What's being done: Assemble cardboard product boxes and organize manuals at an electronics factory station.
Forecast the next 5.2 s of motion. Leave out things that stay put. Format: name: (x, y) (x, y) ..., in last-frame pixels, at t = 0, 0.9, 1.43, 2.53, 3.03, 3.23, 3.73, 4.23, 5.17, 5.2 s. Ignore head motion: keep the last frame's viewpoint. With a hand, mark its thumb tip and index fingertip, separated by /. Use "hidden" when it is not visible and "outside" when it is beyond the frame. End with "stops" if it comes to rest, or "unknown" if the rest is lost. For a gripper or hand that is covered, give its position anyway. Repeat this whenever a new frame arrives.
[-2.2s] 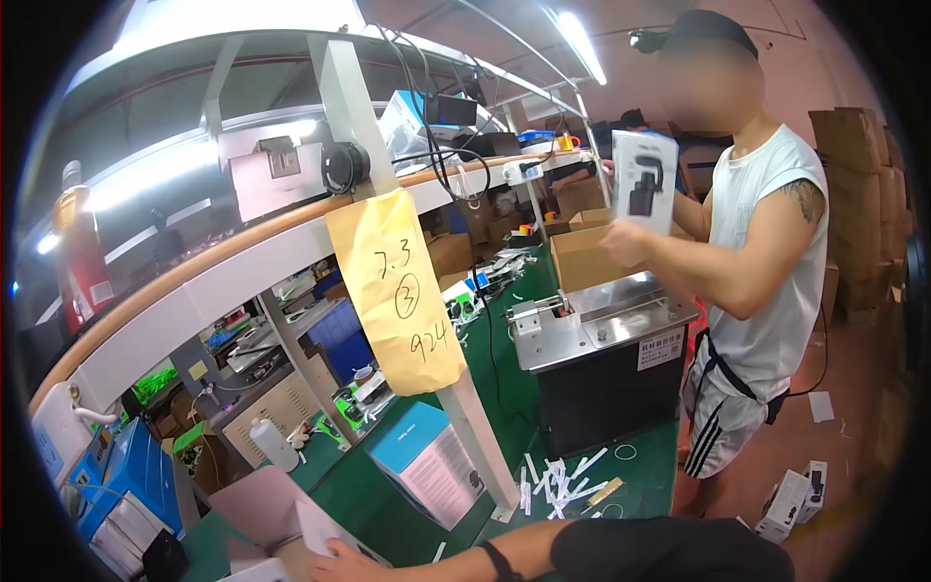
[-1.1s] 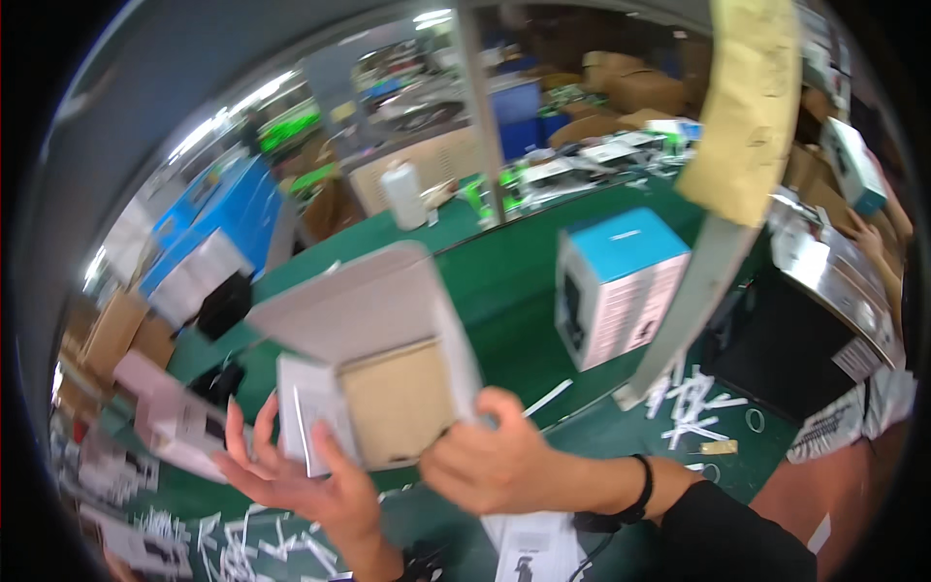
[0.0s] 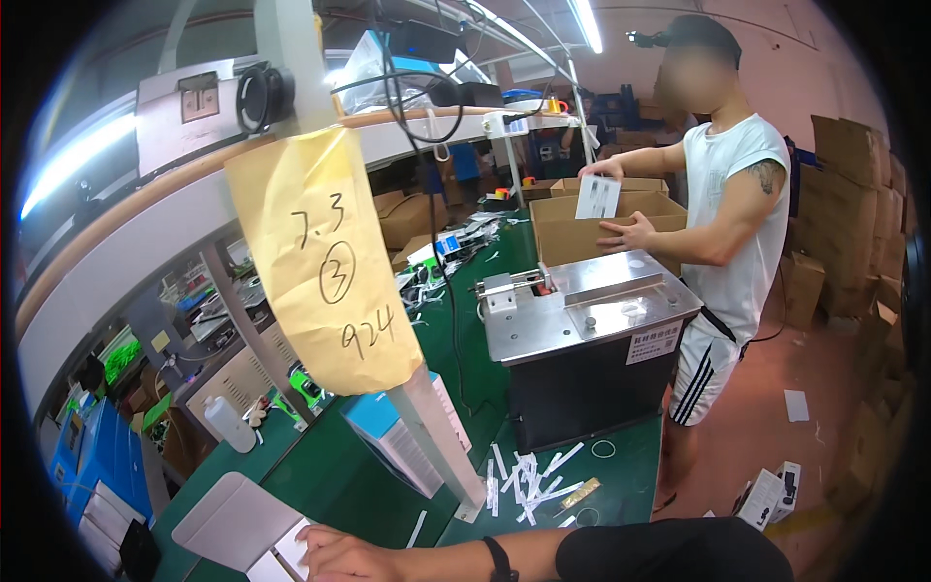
white product box with blue lid: (262, 541) (367, 544) (325, 535) (317, 530) (331, 533) (329, 546) (334, 537) (345, 513) (376, 503) (375, 505)
left hand: outside outside outside/(303, 571) outside/(321, 576) outside/(300, 581) outside/(298, 579) (374, 567)/(357, 559) (355, 549)/(349, 537) unknown
right hand: outside outside/(305, 564) outside/(335, 561) (356, 566)/(351, 549) (353, 570)/(356, 564) (359, 573)/(354, 563) (395, 570)/(379, 541) (367, 527)/(374, 515) (399, 458)/(392, 453) (400, 458)/(392, 452)

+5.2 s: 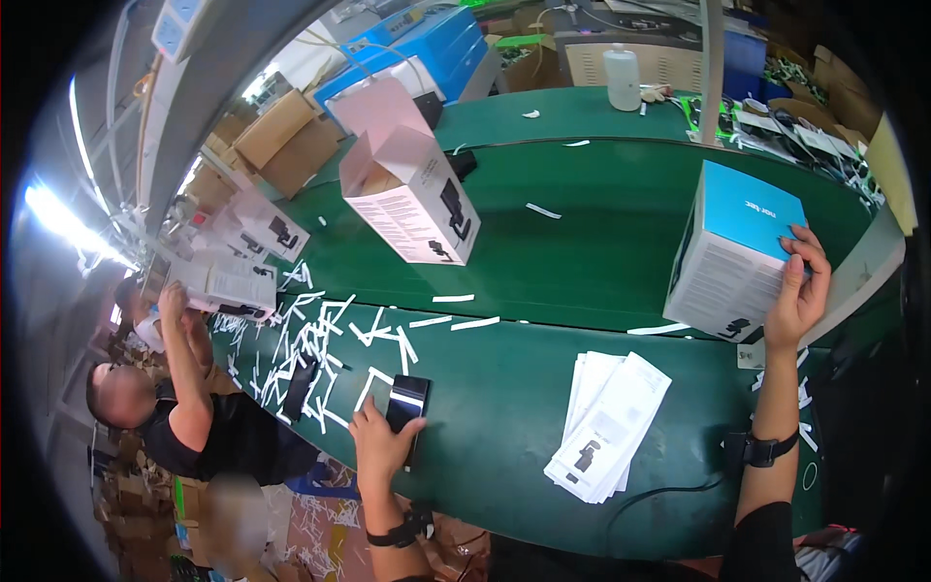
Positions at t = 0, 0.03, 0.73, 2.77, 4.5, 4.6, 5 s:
white product box with blue lid: (735, 255) (732, 255) (768, 249) (782, 219) (808, 232) stops
left hand: (417, 413)/(373, 392) (417, 424)/(372, 403) (623, 288)/(548, 215) (454, 394)/(445, 365) unknown
right hand: (795, 256)/(793, 244) (795, 256)/(793, 244) (768, 251)/(771, 243) (761, 247)/(766, 242) (670, 235)/(681, 207) (632, 246)/(647, 211) (580, 252)/(582, 227)

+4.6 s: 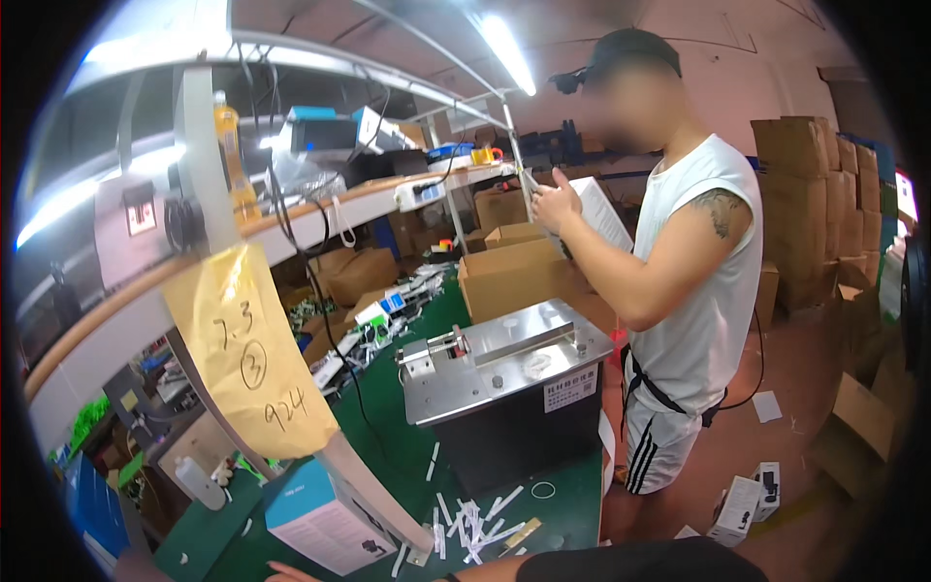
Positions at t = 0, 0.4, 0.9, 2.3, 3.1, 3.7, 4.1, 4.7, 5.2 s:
right hand: outside outside outside outside outside outside outside/(218, 566) (237, 574)/(221, 566) outside/(213, 543)

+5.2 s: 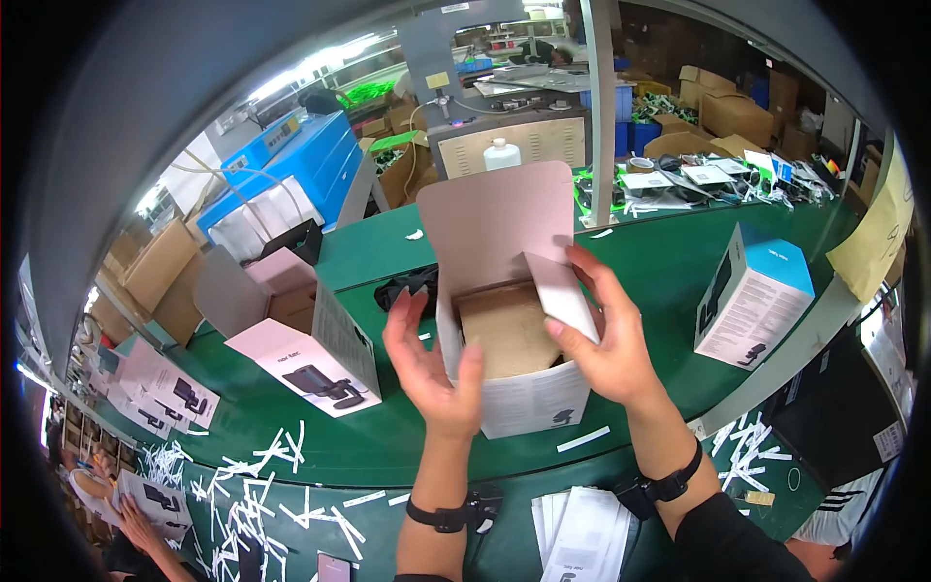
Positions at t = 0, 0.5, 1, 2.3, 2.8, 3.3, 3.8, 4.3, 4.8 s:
white product box with blue lid: (516, 342) (557, 335) (549, 347) (559, 354) (593, 348) (595, 342) (597, 351) (608, 331) (604, 339)
left hand: (450, 342)/(401, 298) (551, 353)/(549, 332) (569, 340)/(557, 348) (533, 380)/(531, 361) (615, 410)/(594, 374) (616, 406)/(603, 381) (581, 409)/(565, 386) (608, 401)/(584, 377) (597, 395)/(581, 393)
right hand: (552, 324)/(570, 251) (601, 320)/(573, 300) (650, 298)/(626, 297) (603, 358)/(610, 328) (662, 367)/(658, 342) (671, 359)/(656, 338) (654, 372)/(646, 357) (646, 368)/(638, 353) (635, 400)/(631, 377)

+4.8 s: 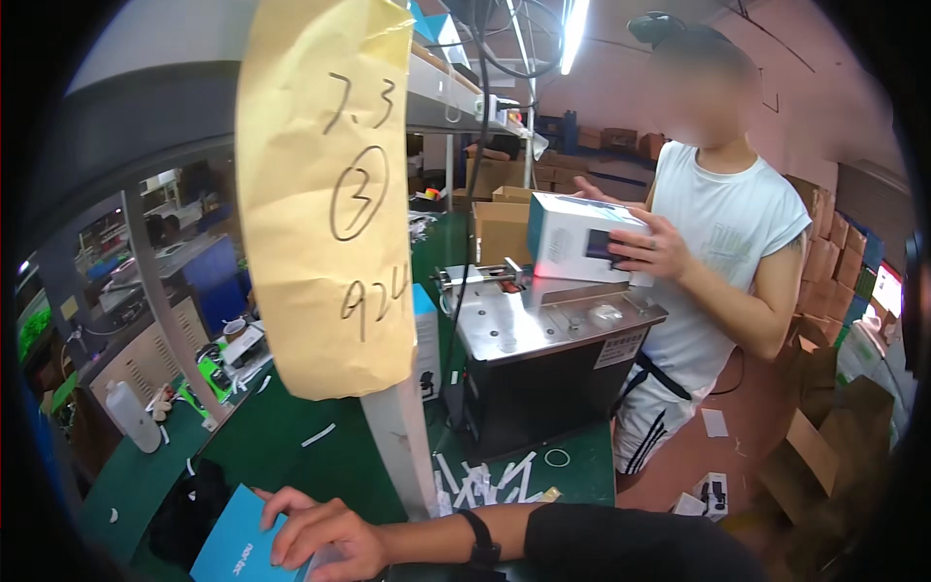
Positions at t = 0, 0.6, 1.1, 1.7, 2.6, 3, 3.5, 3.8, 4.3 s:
white product box with blue lid: (262, 546) (272, 542) (292, 547) (300, 530) (313, 511) stops
white product box with blue lid: hidden hidden hidden hidden (134, 536) outside outside outside outside
left hand: outside (278, 577)/outside outside outside unknown
right hand: outside/(299, 567) (299, 552)/(290, 544) (304, 512)/(299, 512) (331, 512)/(317, 502) (148, 536)/(106, 488) outside outside outside outside

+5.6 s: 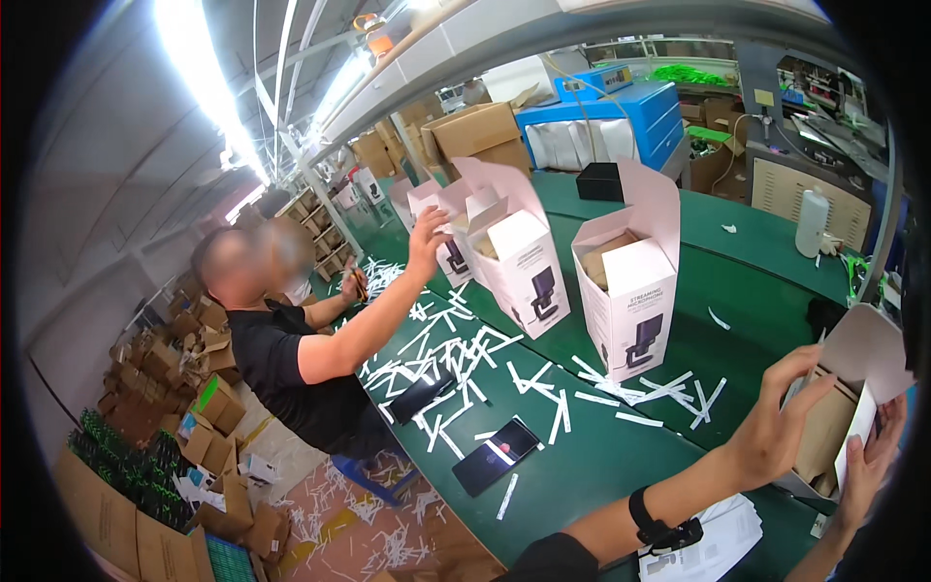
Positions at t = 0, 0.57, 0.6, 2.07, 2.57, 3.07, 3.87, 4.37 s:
white product box with blue lid: (832, 422) (838, 442) (822, 432) (828, 452) (850, 426) (860, 425) (860, 436) (879, 401)
left hand: (800, 409)/(823, 367) (795, 452)/(806, 414) (778, 447)/(787, 407) (797, 497)/(828, 447) (813, 493)/(845, 418) (819, 475)/(837, 438) (811, 410)/(818, 361) (838, 427)/(828, 412)
right hand: (861, 440)/(897, 390) (844, 449)/(868, 411) (835, 443)/(855, 410) unknown

